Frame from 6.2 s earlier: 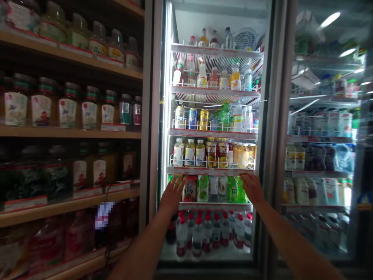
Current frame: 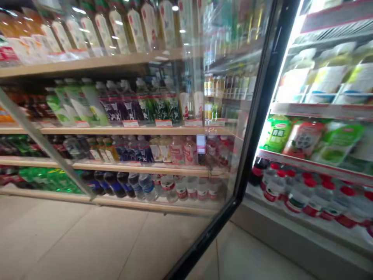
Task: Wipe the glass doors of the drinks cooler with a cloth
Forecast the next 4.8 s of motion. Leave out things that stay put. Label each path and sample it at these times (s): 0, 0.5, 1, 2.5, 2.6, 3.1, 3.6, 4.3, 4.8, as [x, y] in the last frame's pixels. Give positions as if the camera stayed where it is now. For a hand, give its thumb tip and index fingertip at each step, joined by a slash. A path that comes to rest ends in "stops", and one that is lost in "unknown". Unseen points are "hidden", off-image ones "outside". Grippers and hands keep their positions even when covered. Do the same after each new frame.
black-framed glass cooler door: hidden hidden [112, 49] [132, 25] [125, 21] [133, 28] [147, 55] [98, 48] [99, 48]
small beige wiping cloth: hidden hidden hidden [153, 194] [168, 171] [168, 158] [146, 179] [151, 167] [143, 162]

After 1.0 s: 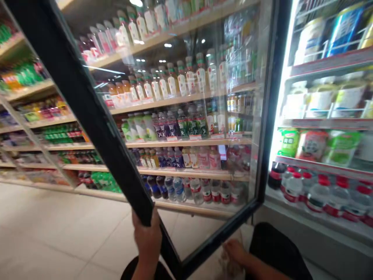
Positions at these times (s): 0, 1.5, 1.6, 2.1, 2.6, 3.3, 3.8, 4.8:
black-framed glass cooler door: [181, 101] [194, 93] [191, 91] [191, 91] [197, 103] [175, 102] [173, 101] [192, 92]
small beige wiping cloth: hidden [203, 175] [211, 163] [212, 155] [202, 165] [203, 160] [200, 157] [202, 160]
left hand: [150, 206]/[135, 205] [185, 194]/[183, 185] [185, 195]/[182, 185] [185, 193]/[182, 185] [185, 193]/[182, 183] [183, 190]/[179, 180] [184, 194]/[181, 183] [181, 181]/[176, 169]

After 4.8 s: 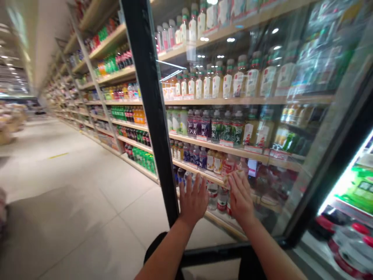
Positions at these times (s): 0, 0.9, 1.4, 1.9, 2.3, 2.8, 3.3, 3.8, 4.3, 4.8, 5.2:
black-framed glass cooler door: [242, 97] [270, 102] [269, 102] [261, 98] [249, 90] [242, 91] [238, 91] [239, 97] stops
small beige wiping cloth: [234, 176] [237, 170] [240, 170] [216, 181] [223, 176] [240, 168] [228, 167] [221, 172] [223, 160] [230, 154] [235, 151]
left hand: [206, 189]/[205, 176] [209, 178]/[207, 162] [208, 178]/[207, 162] [208, 176]/[207, 160] [207, 174]/[206, 158] [207, 174]/[206, 158] [206, 177]/[206, 163] stops
right hand: [232, 188]/[230, 178] [234, 179]/[232, 169] [238, 181]/[235, 170] [227, 186]/[214, 178] [229, 181]/[218, 172] [238, 178]/[233, 163] [228, 175]/[227, 161] [221, 178]/[213, 165] [224, 171]/[216, 157] [229, 167]/[222, 154] [232, 164]/[227, 150]

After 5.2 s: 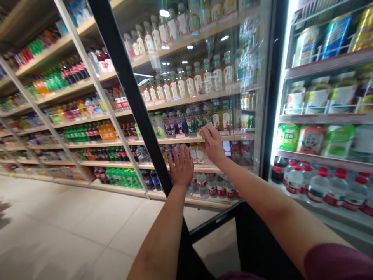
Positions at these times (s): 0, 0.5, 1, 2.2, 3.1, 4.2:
black-framed glass cooler door: [198, 93] [198, 94] hidden [202, 100] stops
small beige wiping cloth: [205, 131] [196, 141] [197, 139] [204, 146] [202, 153] [204, 155]
right hand: [206, 141]/[200, 132] [197, 147]/[188, 138] [200, 145]/[191, 135] [209, 151]/[200, 141] [206, 159]/[196, 151] [201, 158]/[200, 144]

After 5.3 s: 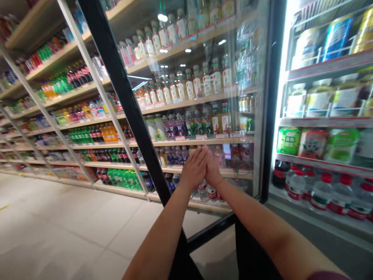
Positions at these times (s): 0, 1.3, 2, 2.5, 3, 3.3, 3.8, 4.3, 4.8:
black-framed glass cooler door: [194, 97] [187, 97] [196, 102] [197, 105] [196, 106] [194, 104] [190, 103] [186, 102] [183, 99]
small beige wiping cloth: [202, 152] [200, 149] [180, 143] [176, 149] [180, 150] [190, 155] [201, 160] [196, 158] [203, 143]
left hand: [203, 165]/[208, 153] [200, 155]/[206, 145] [188, 155]/[192, 145] [182, 159]/[182, 148] [188, 159]/[192, 151] [194, 165]/[197, 157] [202, 176]/[199, 165] [191, 179]/[190, 169] [191, 178]/[189, 168]
right hand: [202, 162]/[203, 149] [208, 176]/[215, 164] [211, 176]/[216, 165] [211, 177]/[217, 165] [212, 177]/[217, 166] [215, 177]/[217, 165] [204, 177]/[204, 163] [200, 167]/[195, 155] [202, 157]/[199, 144]

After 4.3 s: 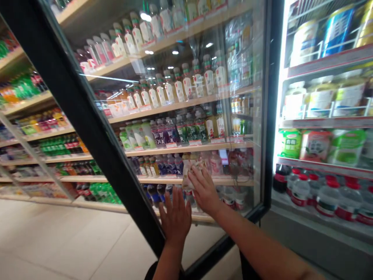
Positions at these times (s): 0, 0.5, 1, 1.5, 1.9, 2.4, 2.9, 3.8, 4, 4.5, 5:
black-framed glass cooler door: [175, 105] [171, 101] [167, 100] [165, 100] [169, 104] [171, 106] [171, 103] [185, 106] [187, 106] [183, 105] [173, 103]
small beige wiping cloth: [191, 174] [198, 156] [216, 141] [217, 151] [230, 147] [248, 147] [232, 133] [192, 150] [182, 165] [159, 167] [197, 154]
left hand: [186, 200]/[183, 190] [185, 198]/[182, 189] [185, 200]/[182, 191] [185, 199]/[180, 191] [185, 199]/[180, 191] [186, 201]/[181, 192] [186, 201]/[182, 191] [188, 201]/[181, 191] [188, 202]/[183, 191] [186, 206]/[185, 198] [186, 200]/[180, 192]
right hand: [196, 184]/[189, 172] [197, 172]/[194, 158] [209, 160]/[205, 148] [214, 157]/[216, 144] [222, 153]/[226, 141] [246, 142]/[251, 135] [229, 140]/[232, 128] [192, 164]/[186, 152] [184, 177]/[173, 167] [165, 188]/[150, 179] [196, 164]/[189, 152]

